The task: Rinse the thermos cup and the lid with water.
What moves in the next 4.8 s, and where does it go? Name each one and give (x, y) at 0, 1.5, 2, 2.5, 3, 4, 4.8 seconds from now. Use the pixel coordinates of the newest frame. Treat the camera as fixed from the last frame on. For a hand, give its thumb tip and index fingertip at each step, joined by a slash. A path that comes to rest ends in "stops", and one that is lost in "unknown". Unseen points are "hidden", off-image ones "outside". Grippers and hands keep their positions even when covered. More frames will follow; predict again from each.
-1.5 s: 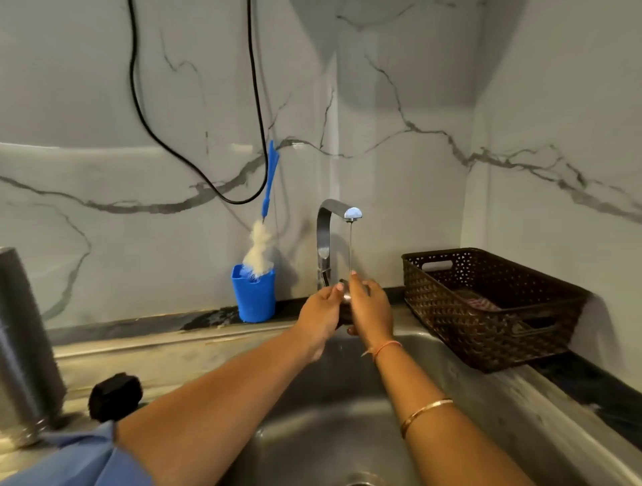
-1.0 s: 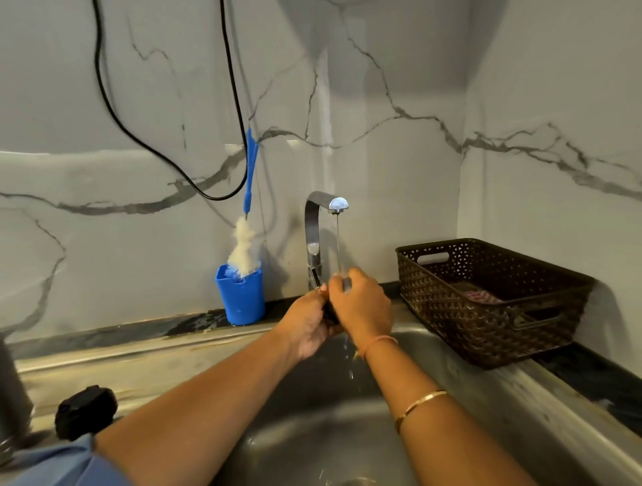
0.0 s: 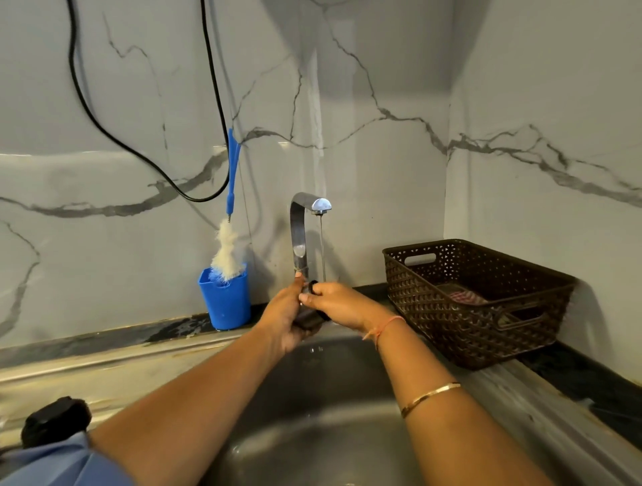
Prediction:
small steel thermos lid cup: (310, 309) (316, 298) (339, 305) (327, 311) (333, 326) (330, 326) (262, 317)
left hand: (304, 274)/(317, 285) (313, 285)/(332, 287) (340, 293)/(348, 302) (311, 301)/(322, 280) (278, 301)/(287, 278) (311, 303)/(308, 265) (269, 397)/(282, 391)
right hand: (298, 294)/(297, 306) (304, 284)/(321, 271) (329, 317)/(325, 289) (323, 337)/(322, 307) (331, 346)/(327, 312) (328, 346)/(323, 312) (241, 326)/(252, 315)

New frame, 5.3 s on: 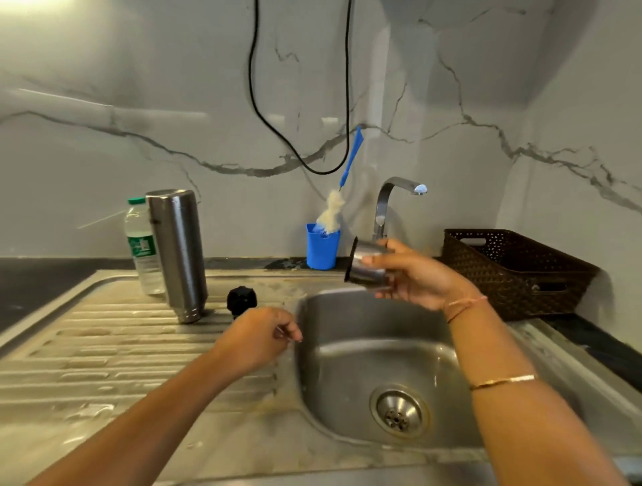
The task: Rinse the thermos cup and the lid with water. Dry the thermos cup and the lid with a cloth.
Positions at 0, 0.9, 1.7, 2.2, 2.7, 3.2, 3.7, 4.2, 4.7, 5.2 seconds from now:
small steel thermos lid cup: (367, 264) (218, 338) stops
red checkered cloth: hidden hidden hidden hidden hidden hidden hidden hidden (496, 200) (354, 290)
left hand: (282, 340)/(302, 342) (115, 337)/(129, 322) (133, 338)/(130, 336) (142, 359)/(139, 339) (329, 351)/(336, 335) (360, 347)/(359, 324) (341, 333)/(340, 316) (345, 333)/(346, 319) (336, 320)/(339, 311) (326, 290)/(320, 278)
right hand: (357, 271)/(362, 261) (193, 338)/(221, 316) (276, 280)/(274, 291) (343, 318)/(350, 333) (361, 296)/(358, 301) (464, 244)/(473, 253) (474, 237)/(487, 259) (480, 264)/(486, 273) (529, 171)/(518, 197) (387, 259)/(369, 272)

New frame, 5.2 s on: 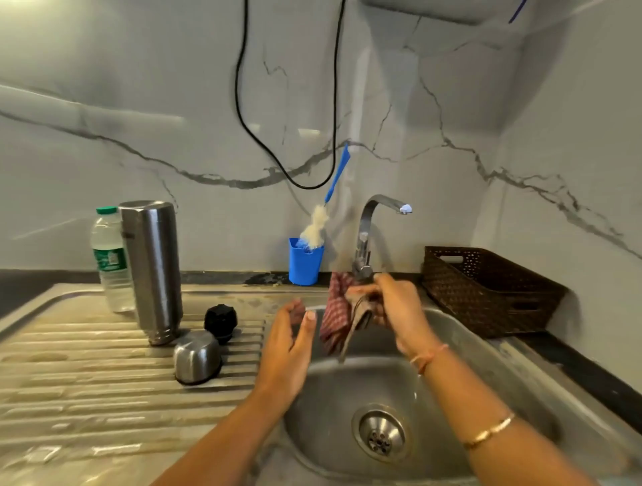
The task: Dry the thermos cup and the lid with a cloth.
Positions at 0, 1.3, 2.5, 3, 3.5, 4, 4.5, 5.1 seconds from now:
tall steel thermos flask: (154, 271) (154, 271) (154, 271) (154, 271) (154, 269) (140, 314) (301, 286) (308, 270)
red checkered cloth: (343, 313) (341, 363) (350, 343) (333, 352) (327, 357) (330, 352) (377, 331) (358, 302)
left hand: (313, 312)/(307, 298) (336, 340)/(338, 337) (341, 426)/(355, 381) (148, 345)/(137, 337) (175, 297)/(140, 275) (164, 336)/(124, 311) (343, 307)/(304, 287) (342, 270)/(327, 275)
right hand: (375, 279)/(356, 292) (357, 313)/(344, 323) (355, 330)/(348, 315) (336, 332)/(334, 317) (328, 337)/(329, 322) (334, 333)/(336, 324) (385, 321)/(383, 293) (339, 337)/(365, 288)

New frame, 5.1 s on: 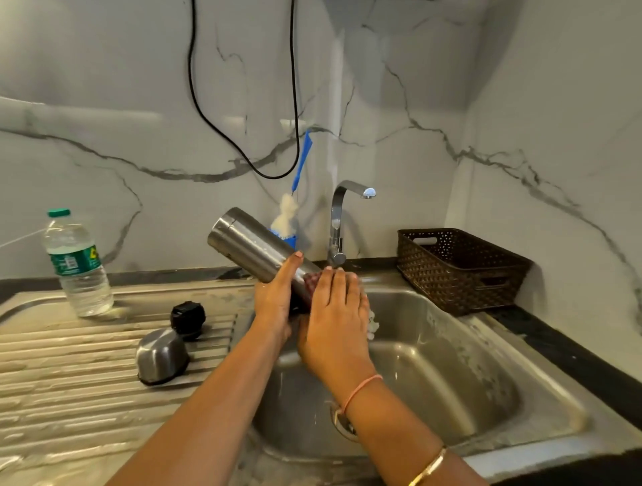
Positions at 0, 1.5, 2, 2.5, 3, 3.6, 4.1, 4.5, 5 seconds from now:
tall steel thermos flask: (273, 260) (298, 252) (295, 236) (289, 255) (309, 238) (310, 223) (312, 258) (304, 297) (271, 306)
red checkered cloth: (323, 289) (359, 302) (344, 325) (319, 285) (355, 315) (364, 325) (348, 307) (295, 293) (281, 281)
left hand: (303, 257)/(293, 264) (322, 244)/(298, 242) (326, 248)/(294, 233) (317, 243)/(311, 257) (341, 269)/(323, 243) (356, 257)/(318, 223) (347, 277)/(305, 256) (296, 288)/(314, 280) (248, 283)/(299, 292)
right hand: (305, 324)/(329, 274) (372, 261)/(356, 266) (348, 273)/(314, 276) (308, 290)/(324, 259) (365, 267)/(352, 274) (359, 280)/(318, 303) (352, 272)/(345, 275) (286, 302)/(303, 260) (263, 287)/(273, 258)

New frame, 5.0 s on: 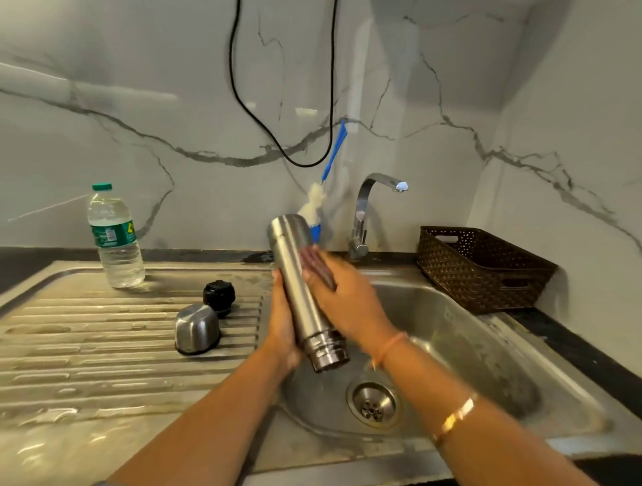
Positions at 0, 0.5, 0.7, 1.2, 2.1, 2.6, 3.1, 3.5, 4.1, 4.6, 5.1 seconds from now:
tall steel thermos flask: (305, 290) (332, 298) (324, 289) (333, 308) (306, 306) (338, 306) (304, 307) (326, 304) (320, 319) (310, 303) (307, 298)
red checkered cloth: (318, 267) (330, 220) (351, 252) (315, 299) (303, 310) (373, 255) (313, 301) (351, 258) (312, 263) (357, 349) (341, 326)
left hand: (284, 266)/(330, 278) (322, 270)/(351, 293) (310, 267)/(346, 288) (320, 286)/(346, 298) (287, 277)/(318, 292) (325, 275)/(353, 294) (290, 272)/(314, 285) (317, 273)/(336, 284) (309, 273)/(338, 293) (312, 272)/(305, 278) (325, 285)/(296, 269)
right hand: (302, 271)/(310, 244) (318, 225)/(325, 201) (335, 210)/(335, 202) (308, 311)/(313, 265) (291, 323)/(305, 281) (358, 209)/(343, 225) (295, 309)/(312, 280) (330, 218)/(323, 225) (300, 268)/(316, 235) (324, 305)/(306, 329) (331, 292)/(326, 289)

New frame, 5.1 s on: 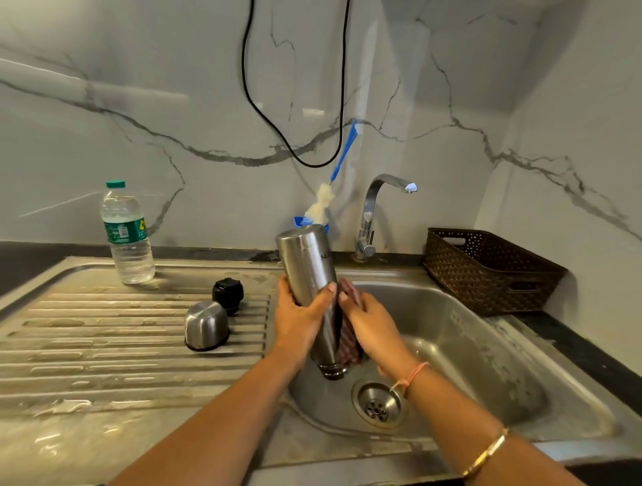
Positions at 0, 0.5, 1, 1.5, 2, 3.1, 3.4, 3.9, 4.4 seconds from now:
tall steel thermos flask: (316, 297) (336, 321) (342, 286) (353, 305) (349, 296) (331, 303) (338, 299) (216, 267) (104, 238)
red checkered cloth: (349, 326) (317, 256) (359, 265) (390, 291) (352, 246) (388, 320) (385, 330) (385, 341) (369, 344)
left hand: (334, 284)/(305, 268) (357, 318)/(335, 280) (363, 321)/(326, 271) (374, 335)/(349, 279) (381, 329)/(349, 276) (365, 302)/(318, 268) (371, 298)/(328, 262) (251, 257)/(200, 227) (137, 224)/(83, 215)
right hand: (340, 292)/(335, 288) (314, 272)/(306, 231) (330, 221)/(343, 249) (345, 262)/(362, 273) (338, 226)/(355, 241) (376, 274)/(381, 303) (379, 286)/(383, 309) (376, 297)/(380, 317) (354, 303)/(363, 323)

